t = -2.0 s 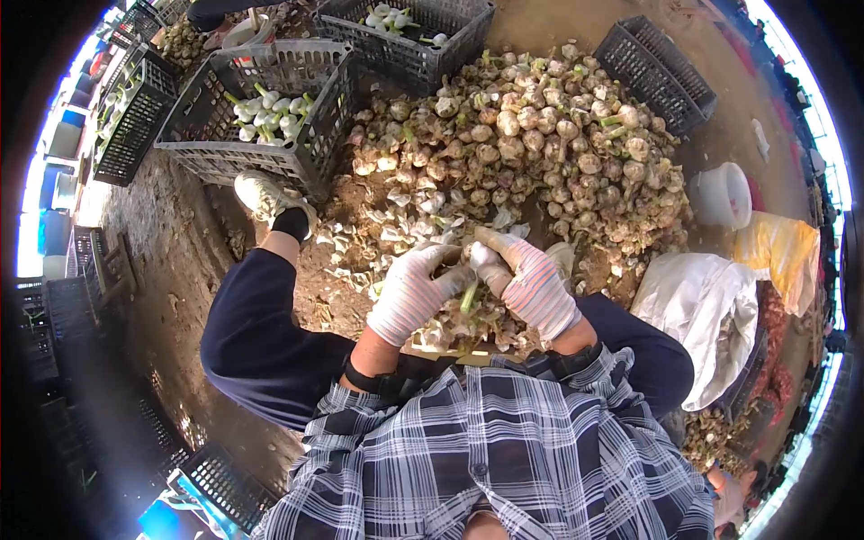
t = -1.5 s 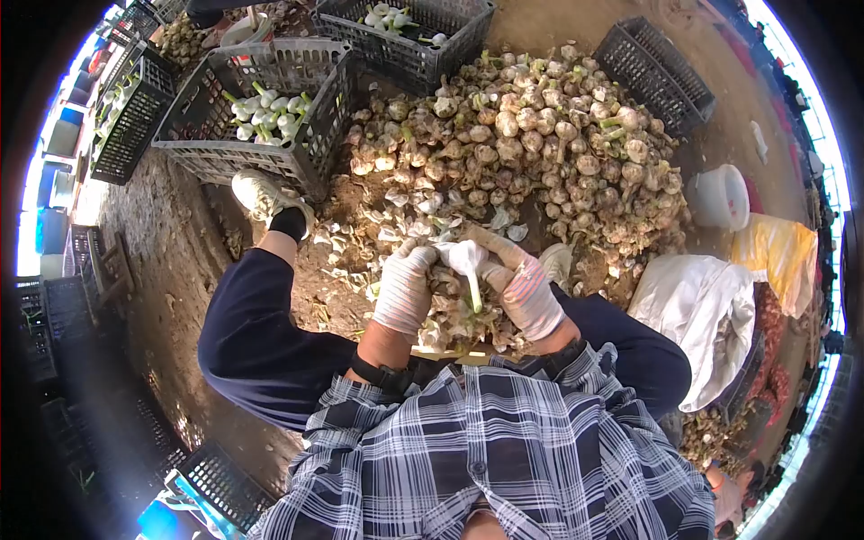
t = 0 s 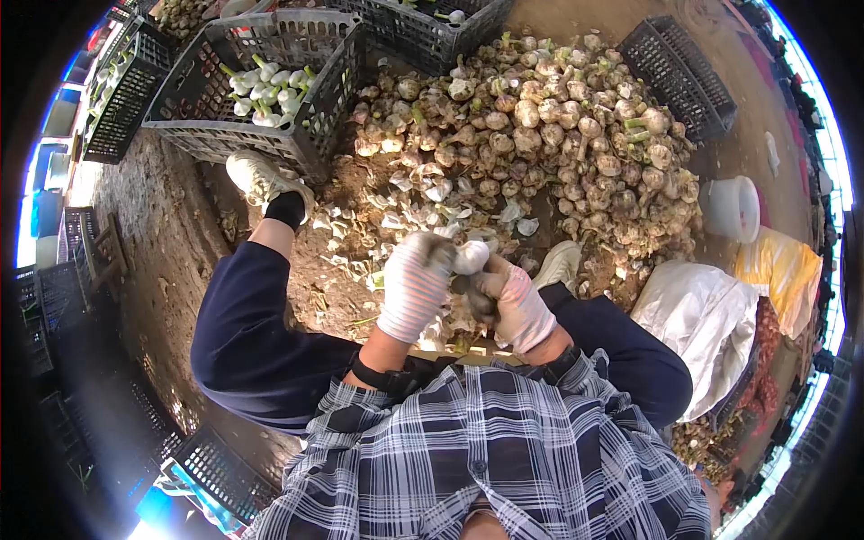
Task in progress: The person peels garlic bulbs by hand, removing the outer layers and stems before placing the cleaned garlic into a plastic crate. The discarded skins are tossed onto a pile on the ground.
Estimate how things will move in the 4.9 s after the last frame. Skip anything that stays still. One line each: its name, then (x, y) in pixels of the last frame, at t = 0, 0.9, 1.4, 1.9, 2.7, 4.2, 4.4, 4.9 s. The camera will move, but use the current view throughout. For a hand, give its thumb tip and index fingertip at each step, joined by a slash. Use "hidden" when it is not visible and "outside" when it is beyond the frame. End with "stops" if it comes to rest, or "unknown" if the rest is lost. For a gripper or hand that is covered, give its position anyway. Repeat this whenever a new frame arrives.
garlic bulb with stem: hidden hidden (453, 217) (474, 259) (478, 263) (477, 269) (475, 266) (488, 268)
left hand: (440, 240)/(437, 236) (422, 217)/(428, 223) (435, 221)/(434, 223) (486, 277)/(477, 225) (465, 259)/(467, 240) (454, 256)/(462, 259) (452, 254)/(456, 255) (454, 258)/(462, 245)
right hand: (479, 282)/(462, 261) (477, 153)/(470, 143) (470, 214)/(461, 193) (482, 260)/(478, 240) (497, 269)/(491, 255) (494, 288)/(481, 247) (484, 280)/(472, 245) (482, 292)/(465, 267)

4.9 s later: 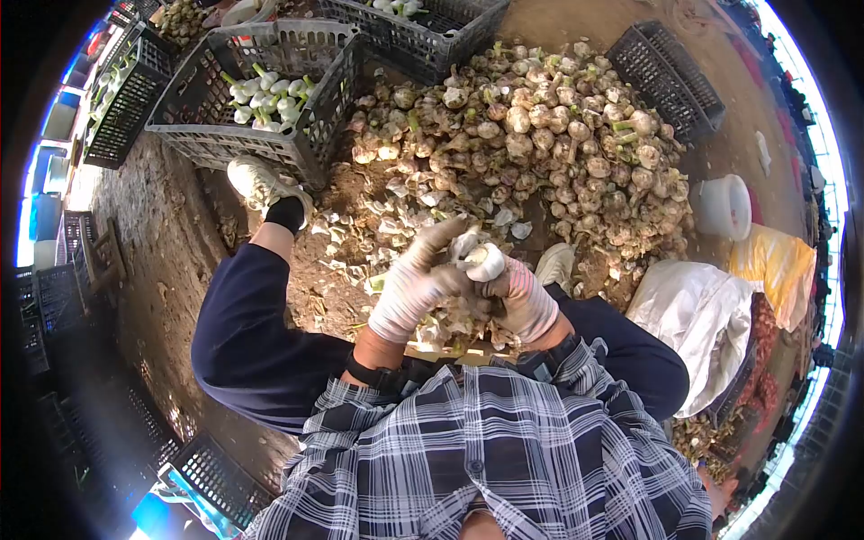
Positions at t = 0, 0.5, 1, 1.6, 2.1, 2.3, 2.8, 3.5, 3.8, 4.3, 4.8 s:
garlic bulb with stem: (483, 262) (464, 262) hidden hidden hidden hidden hidden hidden hidden hidden hidden
garlic bulb with stem: hidden hidden hidden (437, 227) (476, 263) (479, 269) (471, 258) (492, 257) (483, 270) (472, 263) (483, 250)
left hand: (450, 252)/(458, 241) (447, 247)/(449, 251) (413, 217)/(423, 231) (452, 246)/(427, 200) (492, 291)/(474, 224) (503, 302)/(478, 233) (464, 255)/(464, 240) (494, 281)/(477, 228) (477, 282)/(473, 273) (447, 250)/(453, 257) (469, 257)/(458, 245)
right hand: (478, 286)/(461, 263) (478, 276)/(457, 232) (445, 106)/(460, 81) (466, 201)/(456, 205) (492, 258)/(474, 241) (500, 269)/(480, 254) (493, 261)/(489, 244) (510, 266)/(497, 235) (500, 283)/(493, 245) (486, 280)/(475, 251) (487, 275)/(479, 244)

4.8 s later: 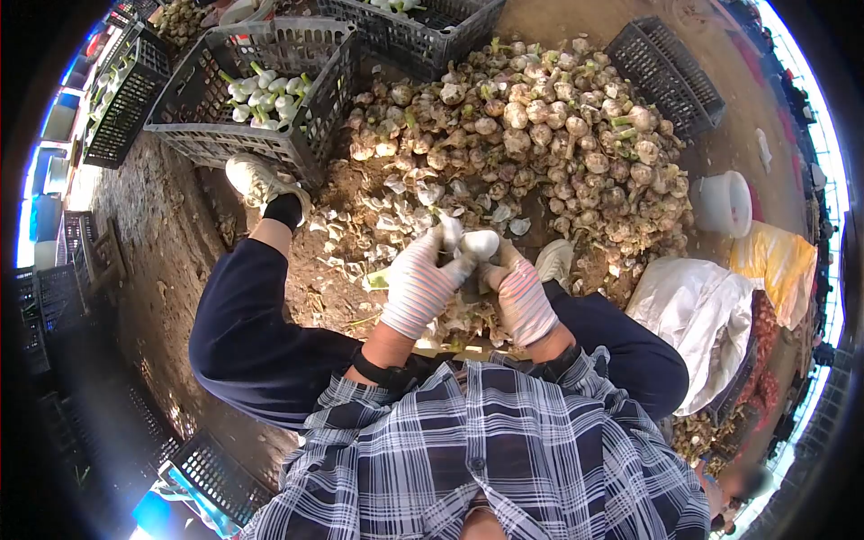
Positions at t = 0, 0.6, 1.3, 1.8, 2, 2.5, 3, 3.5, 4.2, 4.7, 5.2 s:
garlic bulb with stem: (479, 246) (477, 258) (455, 284) (464, 282) (463, 283) (453, 255) hidden hidden hidden hidden hidden
garlic bulb with stem: hidden hidden hidden hidden hidden hidden hidden (468, 231) (462, 298) (468, 298) (475, 292)
left hand: (464, 252)/(454, 241) (435, 231)/(442, 231) (447, 247)/(463, 272) (462, 252)/(472, 258) (459, 259)/(470, 258) (452, 242)/(444, 212) (324, 149)/(343, 148) (477, 238)/(465, 221) (475, 316)/(468, 259) (474, 319)/(467, 260) (477, 297)/(476, 255)
right hand: (483, 271)/(475, 239) (488, 283)/(472, 264) (469, 305)/(460, 247) (482, 278)/(479, 231) (486, 263)/(479, 228) (474, 254)/(472, 252) (526, 189)/(524, 173) (485, 252)/(481, 231) (471, 306)/(462, 285) (473, 304)/(458, 289) (487, 282)/(475, 271)

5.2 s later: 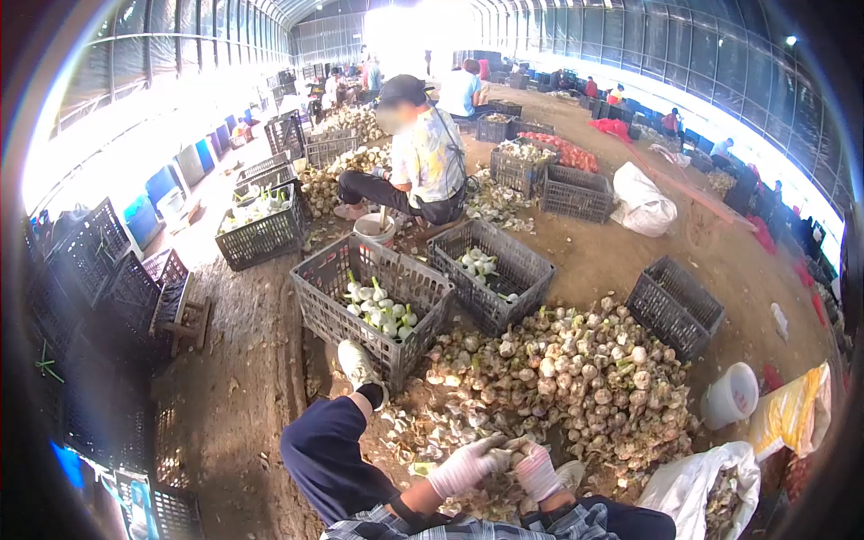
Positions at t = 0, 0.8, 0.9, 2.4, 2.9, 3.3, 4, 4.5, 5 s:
garlic bulb with stem: (501, 458) (493, 447) (497, 440) (504, 443) (511, 395) hidden hidden hidden hidden
garlic bulb with stem: hidden hidden hidden hidden hidden (540, 378) (513, 436) (505, 440) (503, 447)
left hand: (502, 454)/(505, 438) (498, 454)/(496, 428) (502, 452)/(498, 425) (449, 416)/(460, 421) (470, 429)/(471, 430) (484, 442)/(484, 441) (495, 442)/(484, 429) (503, 458)/(509, 421) (501, 443)/(509, 435)
right hand: (509, 454)/(502, 448) (509, 452)/(515, 437) (521, 443)/(518, 424) (507, 456)/(499, 442) (517, 403)/(509, 396) (542, 392)/(543, 379) (520, 435)/(519, 426) (510, 435)/(508, 429) (515, 443)/(512, 437)

